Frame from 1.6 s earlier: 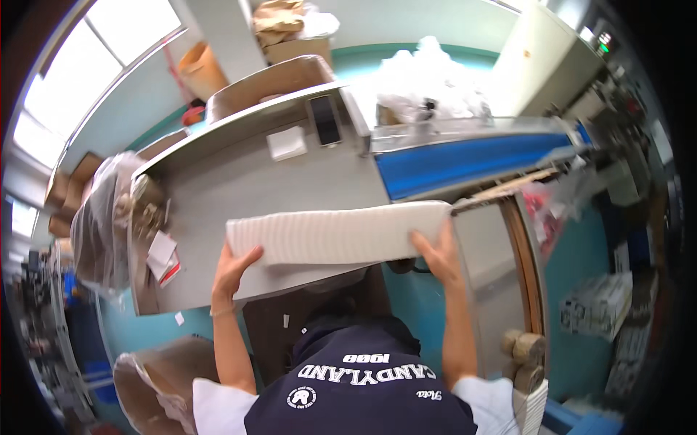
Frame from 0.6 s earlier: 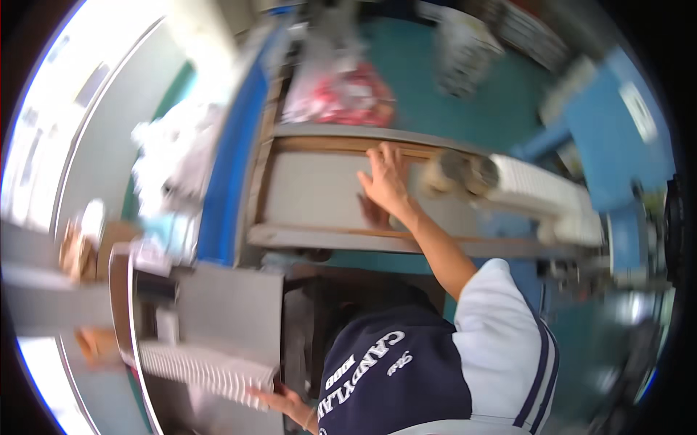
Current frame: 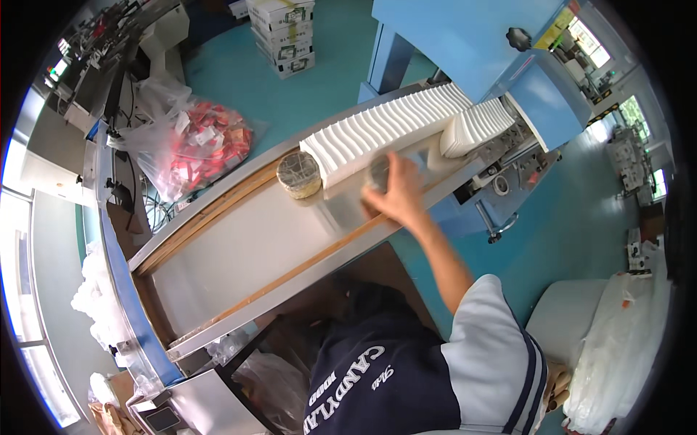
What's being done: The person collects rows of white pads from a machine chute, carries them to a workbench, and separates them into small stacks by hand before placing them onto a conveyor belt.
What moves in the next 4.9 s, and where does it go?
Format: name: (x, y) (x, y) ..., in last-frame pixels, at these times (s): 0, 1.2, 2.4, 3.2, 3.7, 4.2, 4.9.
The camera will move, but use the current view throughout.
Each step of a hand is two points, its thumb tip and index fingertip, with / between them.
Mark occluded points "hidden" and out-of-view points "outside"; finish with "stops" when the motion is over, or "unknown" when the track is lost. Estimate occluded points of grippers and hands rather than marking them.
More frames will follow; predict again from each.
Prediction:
long row of white pads: hidden outside outside (243, 433) outside outside (247, 429)
small stack of white pads: hidden hidden hidden (190, 390) (169, 375) stops
left hand: (258, 401)/(250, 409) outside outside unknown
right hand: (370, 189)/(391, 149) outside/(270, 414) (185, 388)/(195, 384) (190, 389)/(197, 383) (194, 397)/(199, 388) (196, 400)/(200, 389) (196, 386)/(204, 382)

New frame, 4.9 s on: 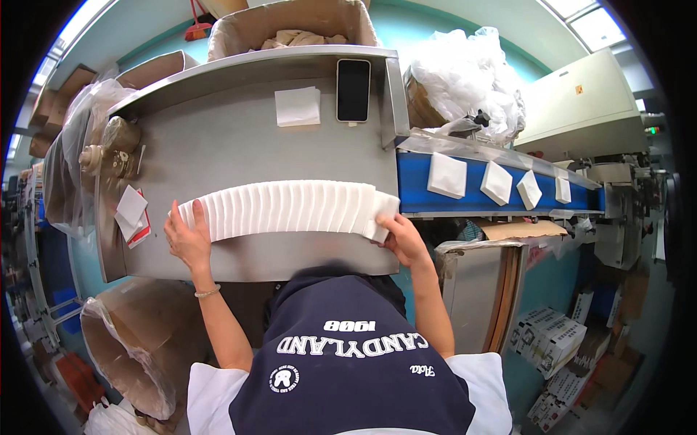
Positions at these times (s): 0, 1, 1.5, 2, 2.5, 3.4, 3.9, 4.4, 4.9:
long row of white pads: (279, 207) (290, 202) (291, 201) (290, 202) (295, 205) (300, 206) (305, 204) stops
small stack of white pads: (381, 215) (575, 190) (575, 190) (575, 190) (575, 190) hidden hidden hidden hidden
small stack of white pads: hidden hidden hidden (387, 200) (403, 180) (545, 184) (545, 184) (545, 184) hidden
left hand: (197, 204)/(174, 203) (208, 202)/(185, 199) (219, 201)/(192, 197) (225, 198)/(199, 192) (236, 198)/(208, 189) (242, 197)/(213, 187) (254, 198)/(218, 184) (264, 200)/(223, 183) unknown
right hand: (384, 211)/(377, 211) (371, 206)/(366, 206) (376, 201)/(371, 203) (371, 199)/(368, 201) (394, 194)/(391, 190) (376, 192)/(377, 191) (407, 190)/(394, 194) (409, 199)/(401, 198) (389, 215)/(386, 208)

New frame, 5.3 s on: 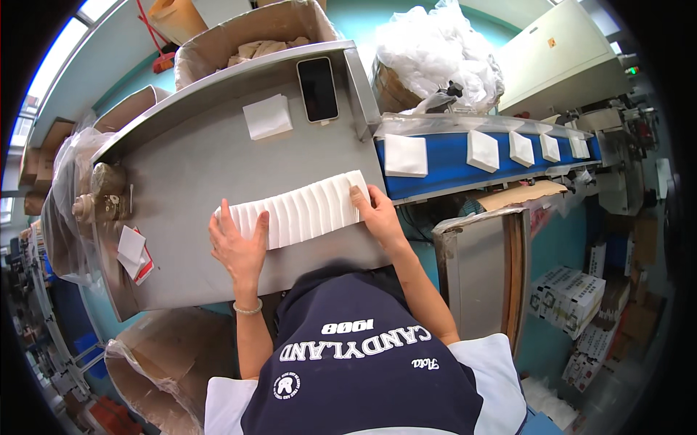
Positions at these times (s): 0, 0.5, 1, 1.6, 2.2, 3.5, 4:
long row of white pads: (294, 214) (302, 214) (304, 213) (308, 213) (309, 174) (319, 150) (297, 201)
right hand: (351, 192)/(355, 189) (362, 190)/(361, 189) (370, 201)/(366, 199) (380, 183)/(365, 189) (362, 159)/(360, 162) (402, 137)/(408, 139) (380, 180)/(388, 184)

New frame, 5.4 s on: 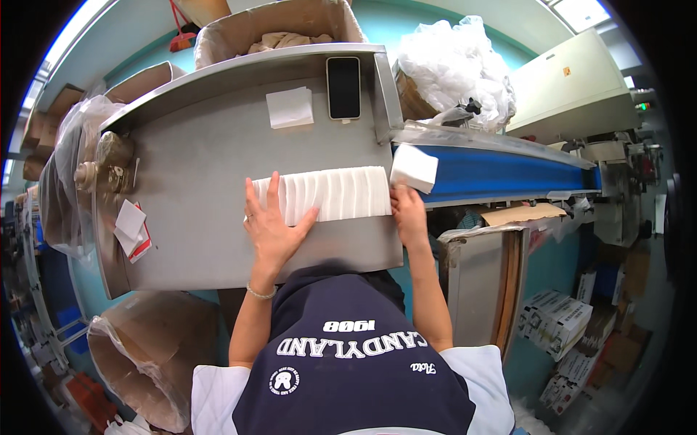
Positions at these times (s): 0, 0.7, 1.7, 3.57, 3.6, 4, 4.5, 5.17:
long row of white pads: (321, 196) (318, 195) (326, 196) (328, 195) (327, 196) (343, 196) (342, 193) (356, 198)
left hand: (312, 212)/(274, 174) (329, 211)/(285, 173) (345, 212)/(304, 169) (348, 209)/(323, 170) (347, 209)/(321, 170) (354, 213)/(334, 171) (338, 199)/(301, 175) (356, 211)/(328, 182)
right hand: (398, 182)/(390, 184) (364, 187)/(363, 186) (362, 186)/(367, 182) (367, 200)/(361, 202) (369, 205)/(361, 206) (362, 192)/(360, 192) (390, 189)/(379, 191) (369, 191)/(365, 194)

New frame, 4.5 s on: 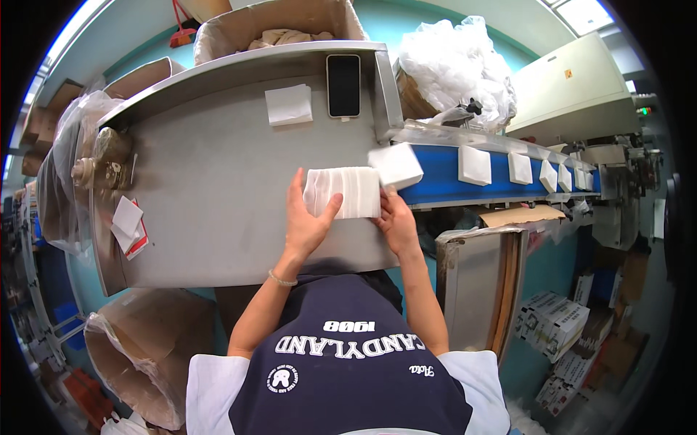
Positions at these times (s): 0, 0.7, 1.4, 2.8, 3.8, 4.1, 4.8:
long row of white pads: (342, 192) (356, 198) (352, 202) hidden hidden hidden hidden
left hand: (338, 198)/(301, 173) (356, 211)/(328, 181) (354, 212)/(335, 180) (341, 220)/(339, 197) (336, 203)/(330, 181) (451, 291)/(465, 280) (468, 357)/(499, 351)
right hand: (390, 188)/(379, 190) (369, 190)/(365, 193) (366, 194)/(354, 191) (366, 236)/(368, 236) (391, 318)/(389, 314) (463, 394)/(461, 393) outside

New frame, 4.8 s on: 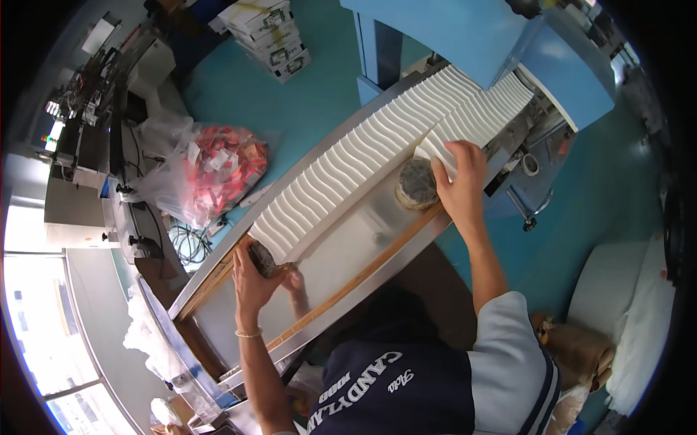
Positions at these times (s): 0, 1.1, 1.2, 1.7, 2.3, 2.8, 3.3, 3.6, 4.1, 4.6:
long row of white pads: (343, 179) (313, 208) (294, 224) (237, 271) outside outside outside outside outside outside
round tape-wrapped weight: (261, 259) (291, 300) stops
small stack of white pads: hidden hidden hidden hidden hidden (257, 419) (224, 389) stops
small stack of white pads: hidden hidden hidden hidden hidden hidden hidden (260, 412) (210, 378) (210, 378)
left hand: (285, 270)/(249, 237) (245, 268)/(244, 255) (230, 278)/(227, 268) (202, 313)/(197, 305) outside outside outside outside outside outside
right hand: (440, 161)/(449, 146) (389, 105)/(386, 96) (365, 136)/(368, 122) (276, 235)/(280, 205) (268, 419)/(257, 386) (257, 425)/(265, 415) (263, 425)/(265, 412) (262, 415)/(268, 406) (258, 420)/(267, 415) (263, 428)/(269, 417)

